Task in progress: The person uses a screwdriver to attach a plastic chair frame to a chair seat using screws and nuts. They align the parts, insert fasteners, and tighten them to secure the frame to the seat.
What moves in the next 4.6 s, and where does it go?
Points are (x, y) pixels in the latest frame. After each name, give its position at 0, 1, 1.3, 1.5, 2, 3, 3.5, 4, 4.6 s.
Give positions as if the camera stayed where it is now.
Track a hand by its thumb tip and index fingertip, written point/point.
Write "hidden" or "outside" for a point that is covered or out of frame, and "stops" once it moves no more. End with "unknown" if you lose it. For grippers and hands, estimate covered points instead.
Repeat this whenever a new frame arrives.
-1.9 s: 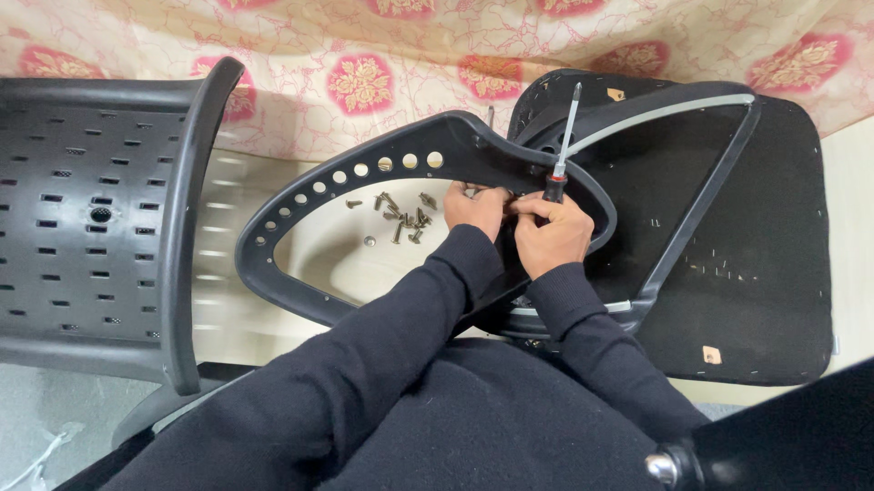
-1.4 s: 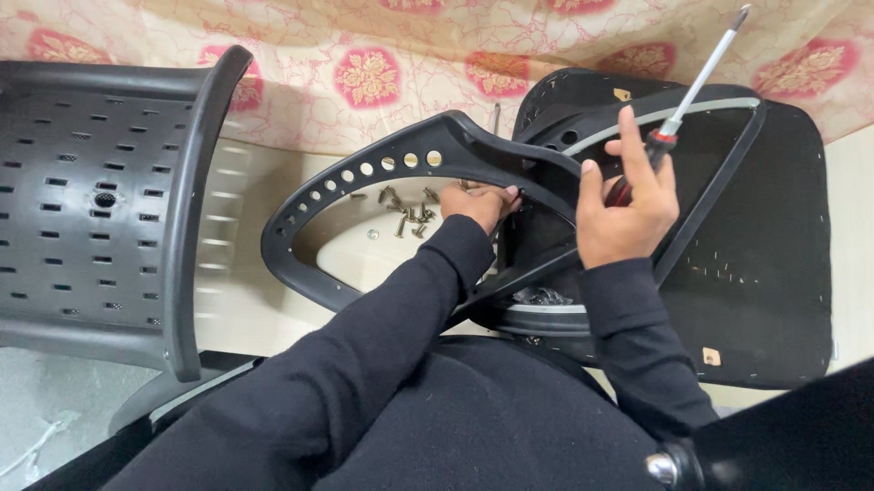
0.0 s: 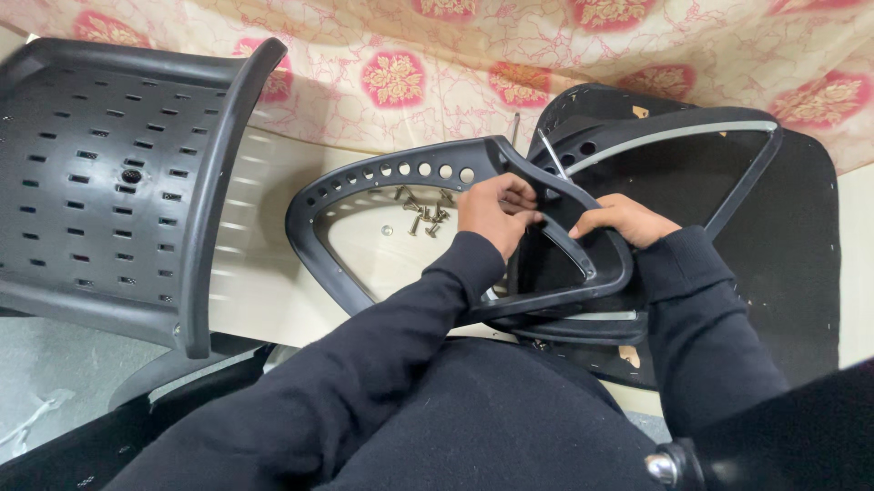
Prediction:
red and black screwdriver: (564, 177) (566, 204) (562, 200) (562, 200) (560, 197) (556, 200) stops
left hand: (535, 216)/(531, 201) (529, 255)/(545, 248) (520, 257)/(543, 247) (518, 253)/(541, 242) (521, 234)/(530, 223) (521, 241)/(531, 230) (523, 248)/(533, 235) (524, 251)/(532, 237) (524, 249)/(526, 232)
right hand: (578, 229)/(572, 235) (579, 261)/(567, 262) (580, 259)/(565, 262) (579, 256)/(563, 258) (578, 254)/(563, 254) (570, 261)/(556, 262) stops

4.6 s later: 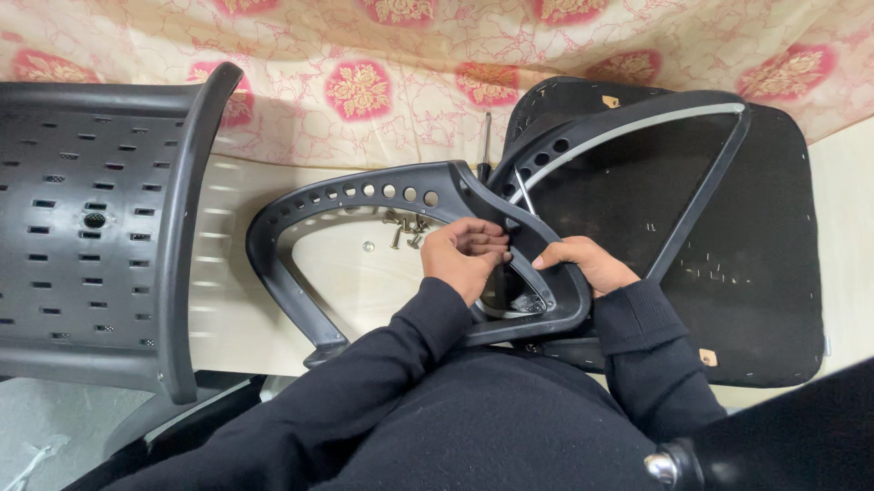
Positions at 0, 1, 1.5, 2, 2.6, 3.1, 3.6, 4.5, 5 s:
left hand: (501, 249)/(501, 232) (499, 253)/(493, 240) (496, 250)/(490, 243) (489, 252)/(484, 246) (494, 254)/(480, 255) (492, 252)/(480, 251) (507, 256)/(484, 258) (503, 258)/(485, 249) (491, 251)/(484, 262)

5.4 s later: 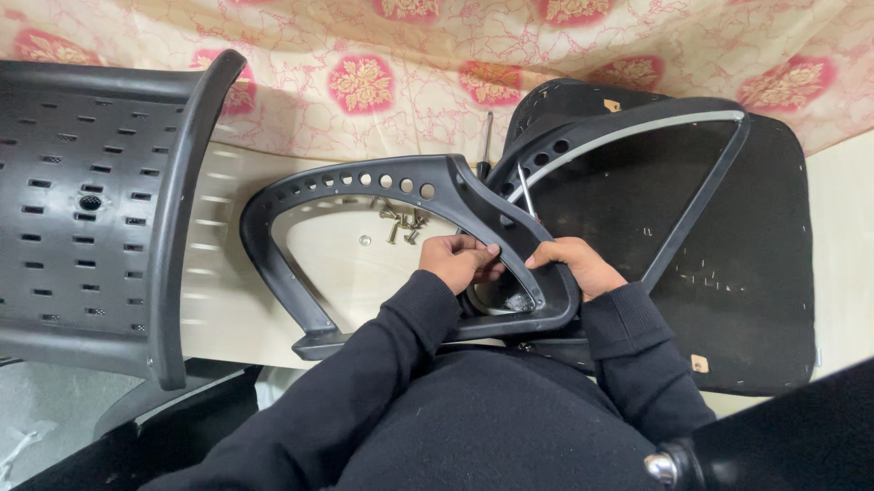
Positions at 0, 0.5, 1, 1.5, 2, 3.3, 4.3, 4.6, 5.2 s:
black plastic armrest frame with holes: (417, 172) (427, 162) (419, 152) (398, 163) (392, 168) stops
red and black screwdriver: (530, 205) (579, 201) (604, 166) (539, 234) (527, 217) (495, 194) (496, 193) (502, 188) (495, 193)
left hand: (494, 247)/(492, 251) (505, 235)/(498, 237) (501, 209)/(499, 212) (474, 204)/(479, 205) (469, 207)/(476, 212) stops
right hand: (537, 258)/(521, 261) (542, 242)/(541, 228) (588, 218)/(584, 194) (565, 261)/(560, 229) (545, 232)/(548, 204) (498, 212)/(504, 182) (492, 209)/(501, 183) (483, 198)/(521, 181) (468, 205)/(506, 188)

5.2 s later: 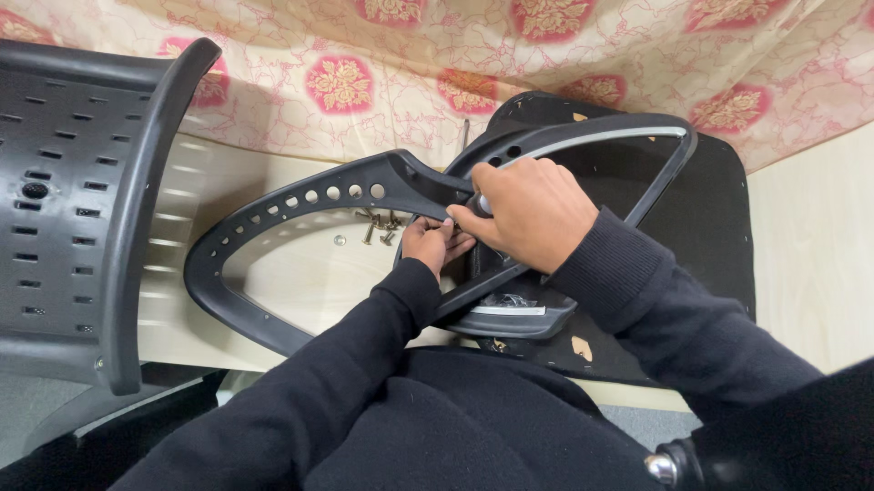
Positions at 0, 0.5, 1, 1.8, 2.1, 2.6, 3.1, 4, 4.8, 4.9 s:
red and black screwdriver: (482, 203) (472, 204) (476, 199) (474, 200) (472, 213) (466, 202) (466, 200) (468, 192) (457, 200) (457, 202)
left hand: (448, 220)/(451, 223) (448, 221)/(450, 228) (448, 221)/(451, 227) (445, 219)/(450, 231) (445, 219)/(450, 231) (442, 221)/(450, 229) (442, 220)/(450, 230) (439, 221)/(445, 231) (432, 218)/(444, 228) (430, 220)/(445, 228)
right hand: (455, 214)/(493, 199) (472, 222)/(479, 196) (479, 218)/(484, 169) (485, 219)/(473, 166) (485, 231)/(495, 207) (450, 222)/(462, 176) (451, 221)/(493, 205) (459, 208)/(491, 182) (459, 215)/(477, 189) (452, 215)/(478, 191)

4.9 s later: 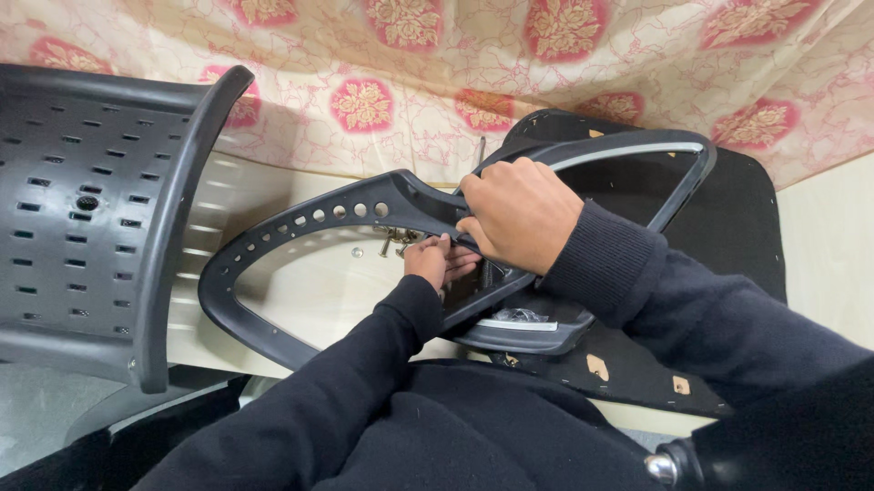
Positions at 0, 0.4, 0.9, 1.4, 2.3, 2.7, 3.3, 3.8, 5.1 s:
black plastic armrest frame with holes: (376, 194) (375, 194) (377, 190) (379, 187) (383, 187) (397, 177) (412, 114) (396, 136) (430, 149)
black armrest frame with grey trim: (584, 149) (584, 149) (584, 149) (584, 149) (584, 149) (584, 149) (584, 149) (584, 149) (582, 166)
red and black screwdriver: (467, 215) (470, 204) (461, 215) (455, 214) (474, 207) (560, 161) (663, 145) (732, 232) (658, 149)
left hand: (445, 235)/(459, 243) (448, 235)/(458, 244) (449, 236)/(457, 248) (449, 249)/(455, 247) (451, 240)/(457, 247) (468, 242)/(469, 250) (435, 205)/(429, 213) (416, 226)/(398, 243) (482, 207)/(468, 195)
right hand: (462, 229)/(487, 206) (457, 218)/(469, 177) (471, 234)/(467, 204) (448, 236)/(467, 207) (452, 227)/(481, 202) (603, 151)/(610, 146) (704, 185)/(683, 179) (672, 234)/(684, 240) (623, 196)/(624, 194)

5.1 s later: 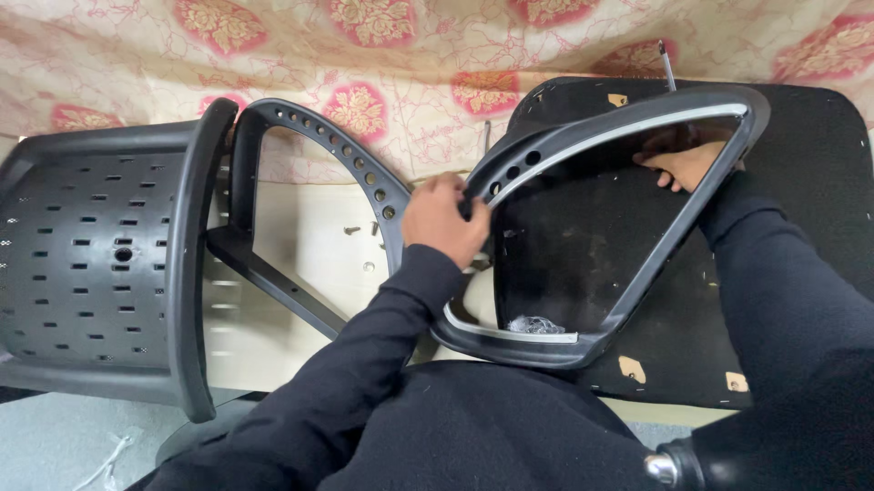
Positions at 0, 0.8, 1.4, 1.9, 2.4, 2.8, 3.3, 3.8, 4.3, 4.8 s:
black armrest frame with grey trim: (580, 136) (583, 106) (548, 169) (579, 130) (568, 136) (563, 137) (558, 128) (537, 109) (582, 110) (567, 103)
red and black screwdriver: (675, 98) (699, 111) (796, 102) (725, 96) (570, 185) (583, 167) (593, 155) (562, 97) (501, 44) (437, 6)
left hand: (478, 199)/(462, 188) (697, 255)/(666, 197) (610, 63)/(605, 67) (472, 142)/(492, 130) (429, 81)/(457, 104) (454, 102)/(464, 86) (444, 120)/(445, 80) (432, 131)/(423, 72) (421, 133)/(416, 72) (427, 127)/(426, 70)
right hand: (641, 157)/(643, 155) (663, 166)/(671, 171) (725, 101)/(728, 80) (649, 117)/(655, 119) (554, 196)/(570, 197) (555, 191)/(569, 188) (559, 187)/(568, 184) (520, 149)/(522, 140) (466, 99)/(471, 91) (431, 57)/(431, 48)

